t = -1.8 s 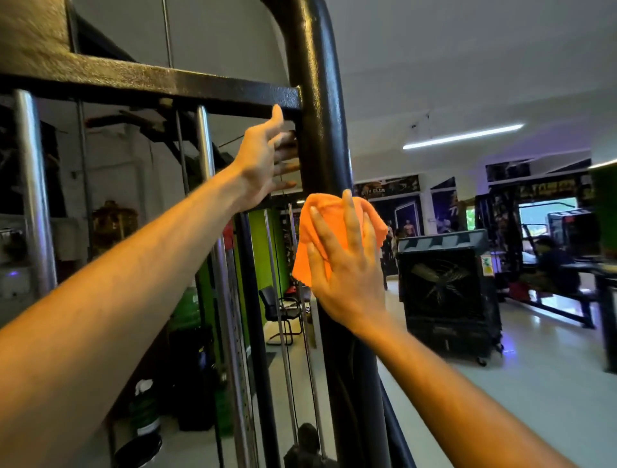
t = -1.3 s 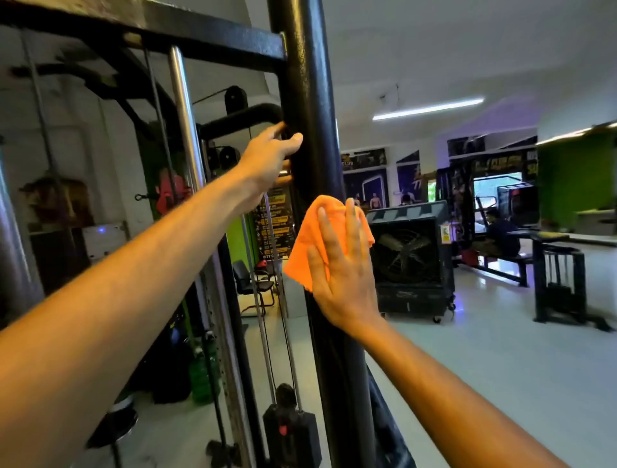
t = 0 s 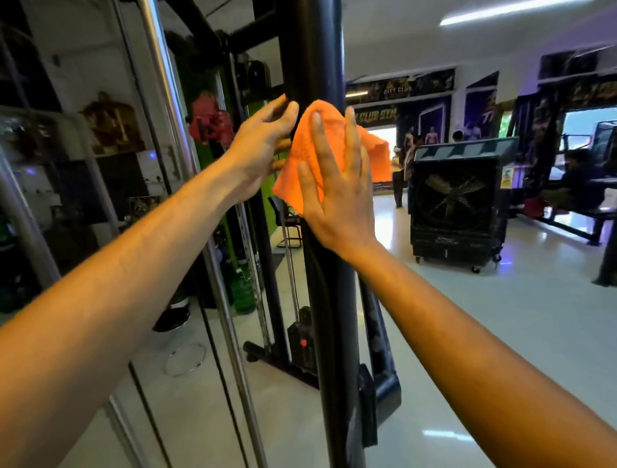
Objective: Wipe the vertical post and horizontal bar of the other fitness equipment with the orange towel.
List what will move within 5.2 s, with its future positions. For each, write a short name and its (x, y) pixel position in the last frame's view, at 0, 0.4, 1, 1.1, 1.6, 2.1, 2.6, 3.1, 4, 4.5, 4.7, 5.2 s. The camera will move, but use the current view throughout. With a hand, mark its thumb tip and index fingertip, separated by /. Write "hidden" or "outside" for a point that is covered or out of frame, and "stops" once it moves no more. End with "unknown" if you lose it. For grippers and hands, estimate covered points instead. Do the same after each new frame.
orange towel: (328, 154) (331, 202) (326, 224) (328, 233) (329, 251) (333, 279) (337, 321) (342, 356) (352, 395) (355, 408) (356, 437) (355, 458)
left hand: (300, 113)/(285, 109) (308, 154)/(293, 144) (309, 187)/(295, 172) (308, 188)/(296, 174) (312, 228)/(297, 221) (314, 252)/(293, 251) (315, 282)/(302, 267) (319, 322)/(311, 308) (321, 367)/(313, 348) (326, 382)/(317, 362) (328, 389)/(320, 372) (330, 409)/(326, 397)
right hand: (305, 163)/(324, 120) (311, 210)/(333, 170) (313, 232)/(340, 194) (315, 244)/(343, 204) (315, 264)/(344, 227) (320, 288)/(350, 251) (321, 327)/(359, 294) (327, 365)/(353, 334) (330, 409)/(366, 384) (328, 421)/(368, 399) (335, 455)/(369, 424) outside/(363, 446)

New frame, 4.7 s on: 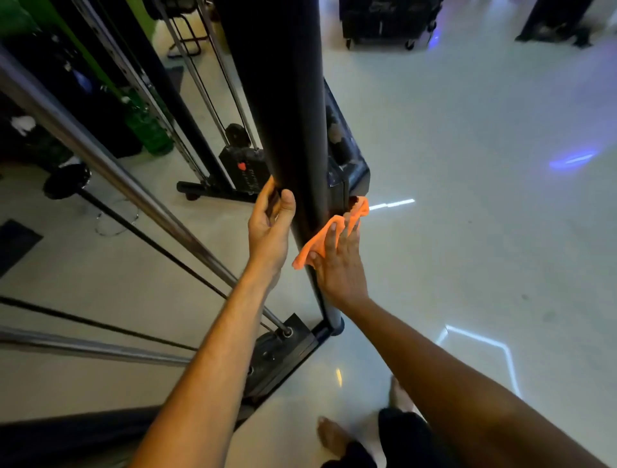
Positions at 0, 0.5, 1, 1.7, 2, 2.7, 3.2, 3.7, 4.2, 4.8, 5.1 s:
orange towel: (330, 233) (327, 248) (326, 268) (333, 293) (331, 295) (331, 285) (328, 293) (331, 304) (331, 305) (334, 312) (334, 313)
left hand: (291, 196)/(276, 180) (298, 216)/(288, 205) (303, 241)/(297, 233) (313, 254)/(300, 240) (313, 259)/(312, 255) (312, 271)/(308, 259) (318, 287)/(309, 276) (319, 290)/(307, 276) (321, 293)/(313, 280) (320, 300)/(315, 288) (320, 299)/(312, 288)
right hand: (309, 253)/(343, 217) (313, 269)/(336, 237) (315, 285)/(332, 262) (327, 295)/(341, 271) (324, 300)/(337, 278) (320, 293)/(332, 274) (321, 298)/(333, 281) (322, 306)/(340, 296) (325, 309)/(340, 294) (330, 315)/(341, 301) (329, 315)/(340, 301)

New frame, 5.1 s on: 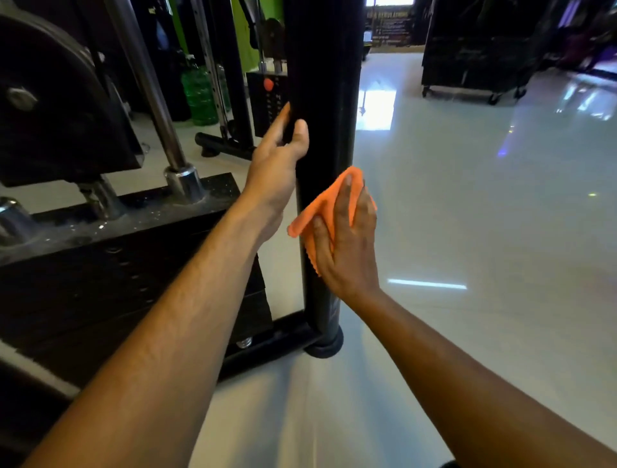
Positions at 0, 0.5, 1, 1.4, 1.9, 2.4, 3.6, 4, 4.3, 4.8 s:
orange towel: (330, 210) (332, 198) (328, 241) (326, 280) (325, 306) (327, 331) (325, 325) (329, 330) (324, 321) (325, 325)
left hand: (303, 132)/(294, 111) (302, 174)/(299, 155) (304, 221)/(309, 208) (308, 237)/(305, 241) (311, 268)/(311, 275) (309, 275)/(312, 273) (313, 289)/(304, 292) (313, 289)/(304, 292) (313, 289)/(306, 292) (312, 288)/(308, 286)
right hand: (314, 216)/(354, 174) (306, 217)/(346, 177) (310, 258)/(338, 226) (312, 288)/(338, 260) (315, 315)/(337, 288) (320, 336)/(344, 306) (317, 328)/(343, 303) (320, 337)/(340, 310) (310, 319)/(347, 304) (314, 326)/(346, 303)

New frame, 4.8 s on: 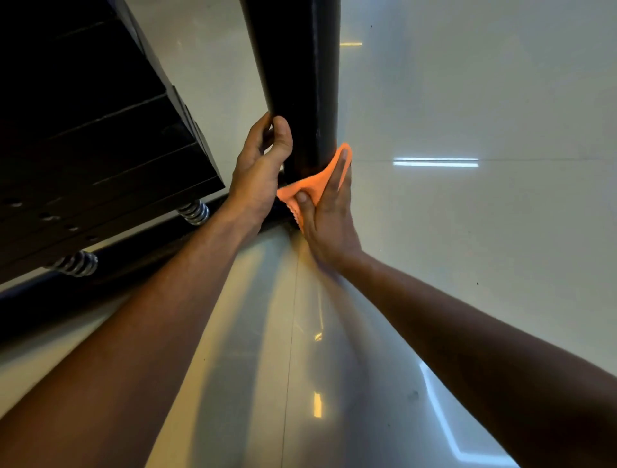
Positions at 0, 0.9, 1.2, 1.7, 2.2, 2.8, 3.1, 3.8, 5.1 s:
orange towel: (315, 185) (344, 166) (387, 147) hidden hidden hidden hidden hidden hidden
left hand: (285, 117)/(283, 124) (303, 172)/(285, 147) (331, 136)/(301, 102) unknown
right hand: (300, 188)/(345, 150) (352, 184)/(347, 139) (395, 165)/(375, 106) unknown

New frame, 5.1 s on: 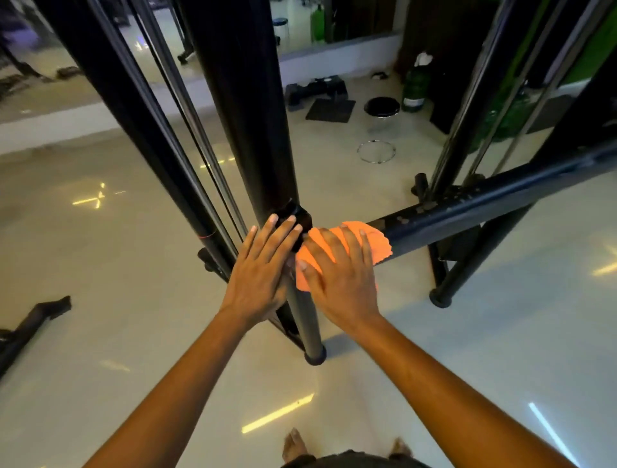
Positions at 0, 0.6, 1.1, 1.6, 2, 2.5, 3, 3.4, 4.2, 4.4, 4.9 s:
orange towel: (339, 251) (343, 257) (391, 241) (443, 216) (446, 215) (451, 212) (459, 211) (464, 206) (493, 192) (523, 179) (521, 180)
left hand: (288, 261)/(292, 223) (286, 256)/(291, 221) (318, 261)/(321, 234) (360, 251)/(355, 226) (366, 241)/(363, 225) (376, 245)/(372, 220) (391, 243)/(383, 217) (395, 239)/(384, 215) (453, 215)/(437, 198) (460, 211)/(442, 195) (464, 209)/(448, 189)
right hand: (310, 256)/(315, 234) (323, 271)/(331, 240) (373, 255)/(374, 224) (422, 225)/(418, 200) (414, 234)/(415, 204) (425, 226)/(425, 199) (433, 223)/(437, 195) (440, 224)/(437, 198) (471, 214)/(467, 188) (501, 192)/(498, 170) (501, 187)/(493, 169)

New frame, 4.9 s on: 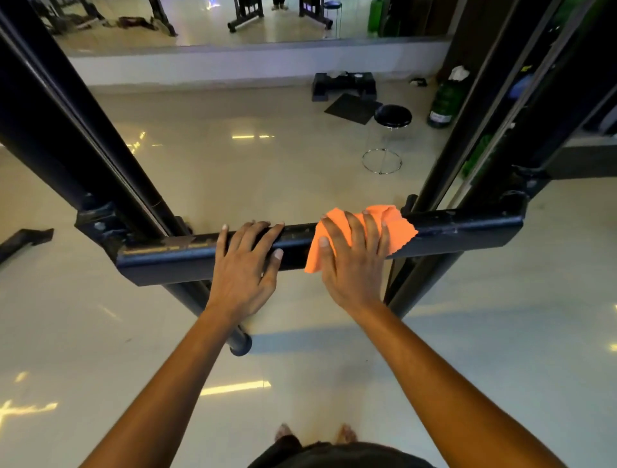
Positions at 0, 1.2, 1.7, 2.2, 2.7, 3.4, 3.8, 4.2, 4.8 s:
orange towel: (358, 234) (347, 241) (381, 237) (409, 232) (436, 229) (495, 222) (507, 219) (517, 216) (502, 218)
left hand: (275, 250)/(276, 224) (286, 247)/(283, 225) (311, 248)/(311, 227) (360, 230)/(360, 218) (372, 237)/(368, 216) (404, 232)/(403, 213) (431, 230)/(424, 212) (445, 230)/(438, 211) (433, 228)/(437, 211)
right hand: (330, 235)/(334, 215) (317, 251)/(320, 222) (357, 251)/(353, 222) (384, 244)/(382, 218) (407, 241)/(408, 214) (475, 222)/(473, 202) (501, 217)/(495, 199) (506, 222)/(499, 199) (485, 226)/(480, 206)

